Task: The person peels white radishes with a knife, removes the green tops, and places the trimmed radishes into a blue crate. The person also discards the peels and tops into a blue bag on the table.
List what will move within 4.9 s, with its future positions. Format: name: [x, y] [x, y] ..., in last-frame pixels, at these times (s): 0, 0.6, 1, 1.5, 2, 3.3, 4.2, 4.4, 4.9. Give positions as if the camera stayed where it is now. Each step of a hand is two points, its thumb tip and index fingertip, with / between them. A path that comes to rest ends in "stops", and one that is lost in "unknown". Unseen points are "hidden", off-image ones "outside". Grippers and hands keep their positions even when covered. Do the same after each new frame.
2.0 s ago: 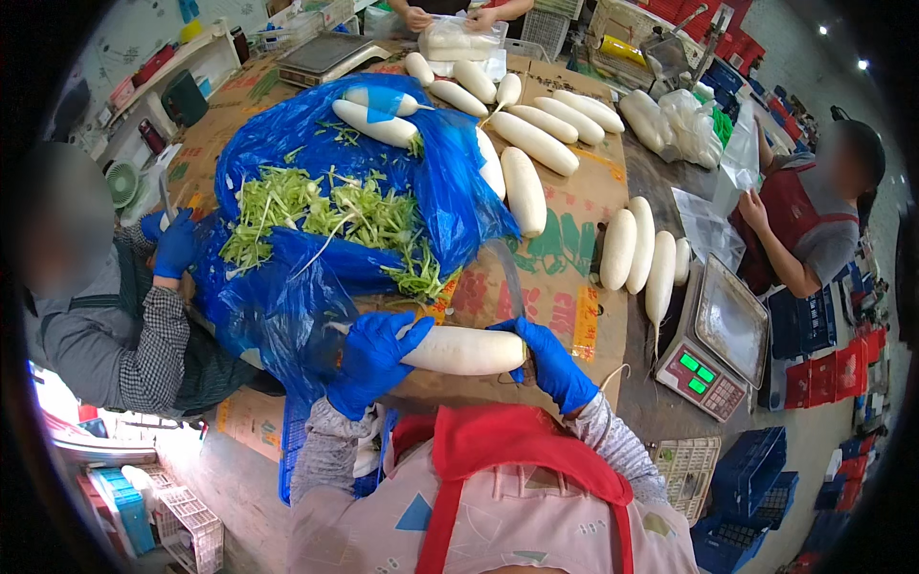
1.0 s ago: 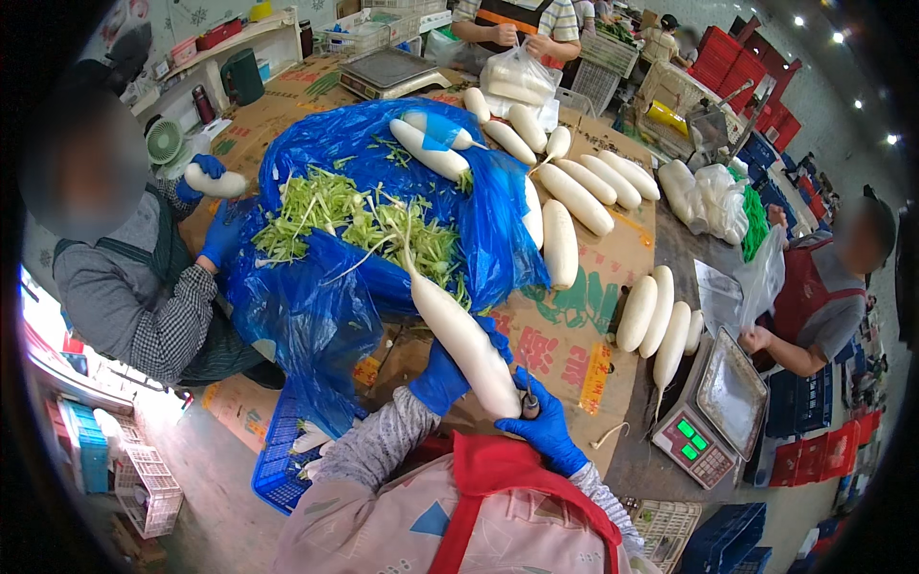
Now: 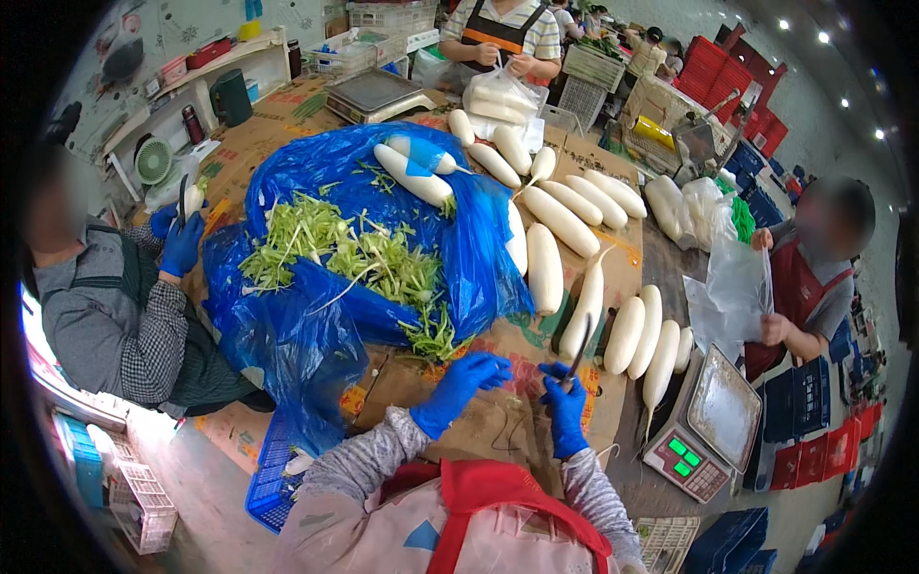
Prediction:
large white radish: [414, 175] [414, 175] [414, 175] [414, 175] [403, 172] [396, 265] [406, 267] [466, 274] [522, 382]
curved knife: [579, 353] [555, 370] [537, 367] [540, 364] [540, 371] [549, 368] [554, 364] [564, 363] [580, 406]
left hand: [494, 362]/[507, 362] [448, 215]/[444, 212] [421, 191]/[429, 192] [448, 200]/[448, 185] [418, 205]/[428, 194] [404, 351]/[433, 320] [408, 288]/[383, 238] [452, 323]/[439, 264] [501, 390]/[543, 390]
right hand: [548, 378]/[554, 366] [527, 393]/[533, 386] [516, 391]/[521, 382] [519, 389]/[525, 381] [518, 395]/[524, 387] [525, 390]/[529, 385] [528, 389]/[534, 383] [535, 389]/[539, 383] [562, 427]/[547, 411]

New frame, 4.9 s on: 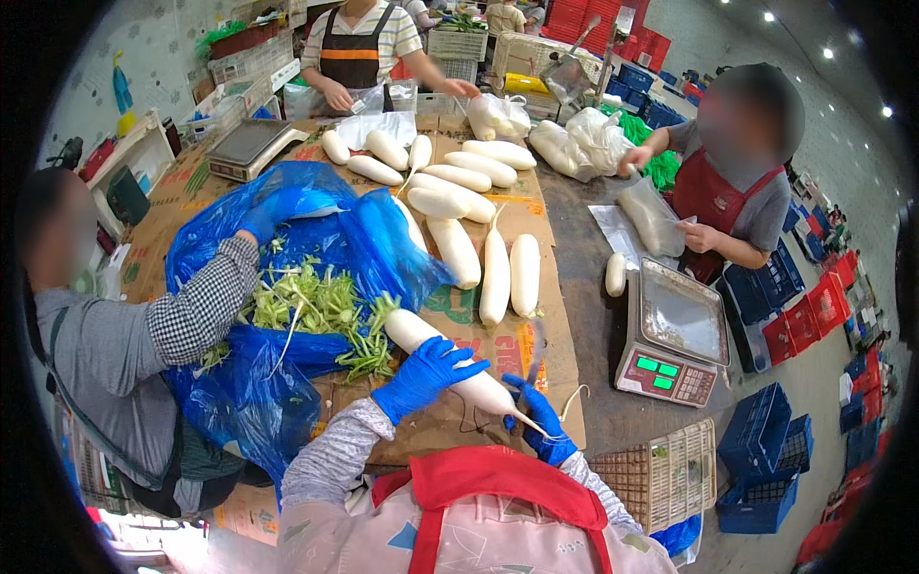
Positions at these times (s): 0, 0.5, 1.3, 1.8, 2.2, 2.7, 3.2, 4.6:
large white radish: [448, 362] [442, 367] [362, 396] [388, 409] [378, 408] [376, 404] [407, 400] [528, 292]
curved knife: [533, 364] [514, 364] [458, 369] [417, 356] [428, 353] [440, 328] [482, 357] [612, 346]
bunch of green radish tops: [365, 359] [365, 359] [365, 359] [365, 359] [365, 359] [365, 359] [365, 359] [381, 347]
left hand: [449, 376]/[486, 362] [414, 360]/[437, 359] [373, 416]/[361, 377] [396, 446]/[380, 399] [388, 455]/[362, 400] [378, 440]/[350, 388] [397, 409]/[410, 371] [383, 359]/[371, 323]
right hand: [523, 390]/[504, 380] [489, 411]/[487, 389] [459, 377]/[461, 365] [449, 370]/[451, 360] [447, 353]/[447, 346] [440, 357]/[443, 349] [486, 399]/[460, 399] [587, 377]/[602, 352]

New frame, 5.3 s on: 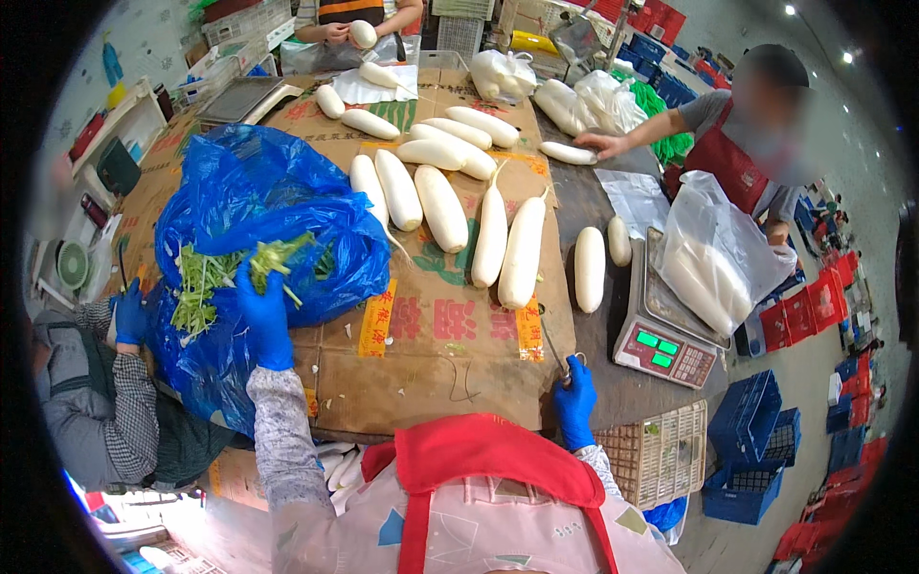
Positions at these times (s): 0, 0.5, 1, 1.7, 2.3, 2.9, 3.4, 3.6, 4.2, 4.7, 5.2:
curved knife: [553, 349] [630, 333] [455, 230] [510, 297] [507, 302] [507, 304] [505, 300] stops
blue plastic bag of radish tops: [266, 258] [264, 267] [256, 281] [247, 289] [227, 272] [245, 280] [228, 273] [238, 280] stops
left hand: [276, 272]/[253, 256] [346, 321]/[316, 294] [361, 342]/[337, 317] [336, 337]/[331, 339] [219, 319]/[215, 311] [360, 327]/[333, 286] [318, 277]/[299, 264] [327, 304]/[315, 284] [262, 300]/[237, 298] [318, 346]/[258, 316] [291, 326]/[243, 300]
right hand: [563, 381]/[570, 357] [597, 342]/[609, 321] [439, 282]/[441, 253] [507, 330]/[508, 323] stops

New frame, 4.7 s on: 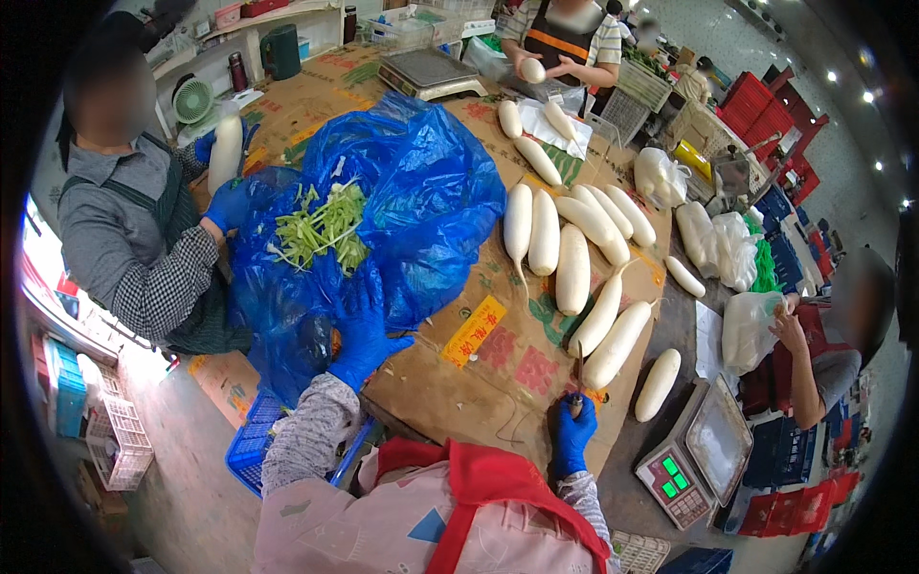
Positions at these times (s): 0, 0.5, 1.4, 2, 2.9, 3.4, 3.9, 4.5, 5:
blue plastic bag of radish tops: [366, 230] [367, 224] [376, 239] [369, 249] [383, 247] [375, 262] [365, 249] [360, 259] [360, 258]
left hand: [406, 324]/[373, 267] [393, 293]/[362, 244] [358, 270]/[337, 263] [404, 338]/[363, 291] [395, 302]/[385, 291] [352, 274]/[348, 261] [329, 267]/[322, 260] [290, 339]/[258, 316] [268, 311]/[268, 303]

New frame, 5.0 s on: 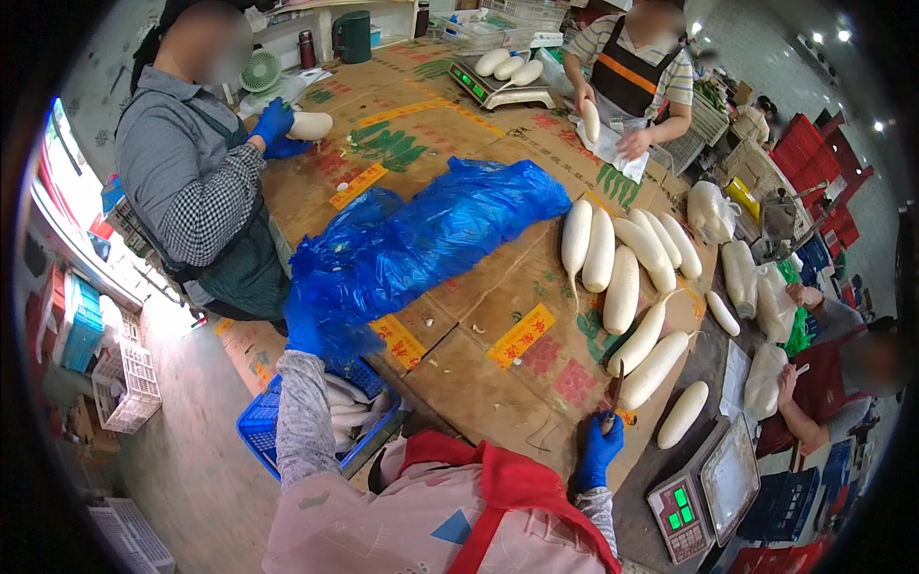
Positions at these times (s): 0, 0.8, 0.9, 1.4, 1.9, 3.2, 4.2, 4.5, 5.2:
curved knife: [616, 393] [615, 395] [616, 396] [615, 398] [605, 414] [618, 392] stops
blue plastic bag of radish tops: [416, 248] [420, 246] [422, 246] [454, 232] [461, 227] [454, 238] stops
left hand: [315, 285]/[316, 277] [305, 260]/[286, 256] [304, 261]/[291, 252] [402, 248]/[393, 235] [408, 311]/[408, 247] [432, 307]/[434, 300] [444, 318]/[437, 314] [444, 321]/[439, 315] [440, 314]/[436, 316]

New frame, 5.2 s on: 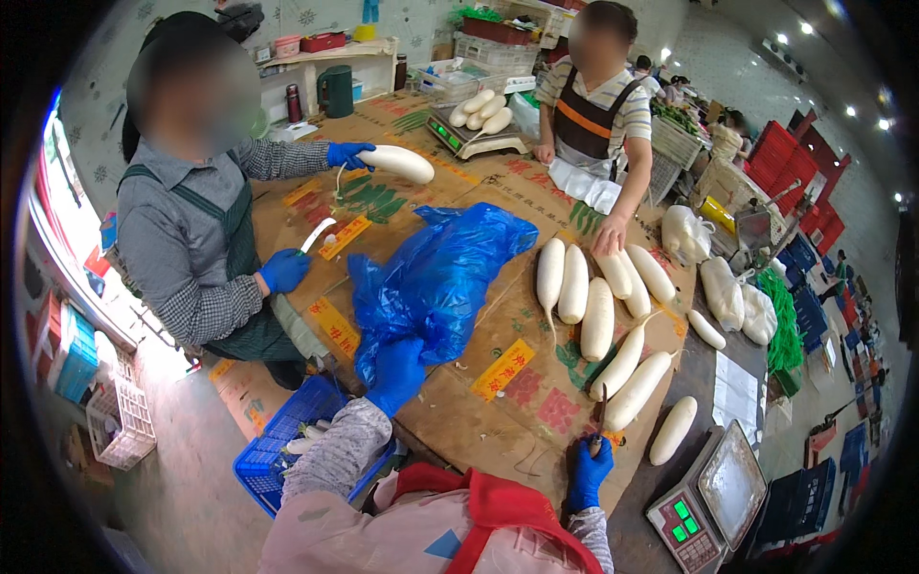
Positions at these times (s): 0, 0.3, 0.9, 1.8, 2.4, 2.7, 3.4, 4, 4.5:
blue plastic bag of radish tops: [435, 287] [443, 309] [416, 303] [469, 314] [459, 298] [471, 296] [472, 303] [493, 347] [505, 361]
left hand: [424, 354]/[421, 356] [426, 395]/[426, 392] [348, 340]/[354, 321] [445, 389]/[447, 379] [436, 279]/[433, 230] [456, 266]/[455, 230] [439, 278]/[439, 276] [448, 386]/[445, 381] [458, 415]/[456, 386]

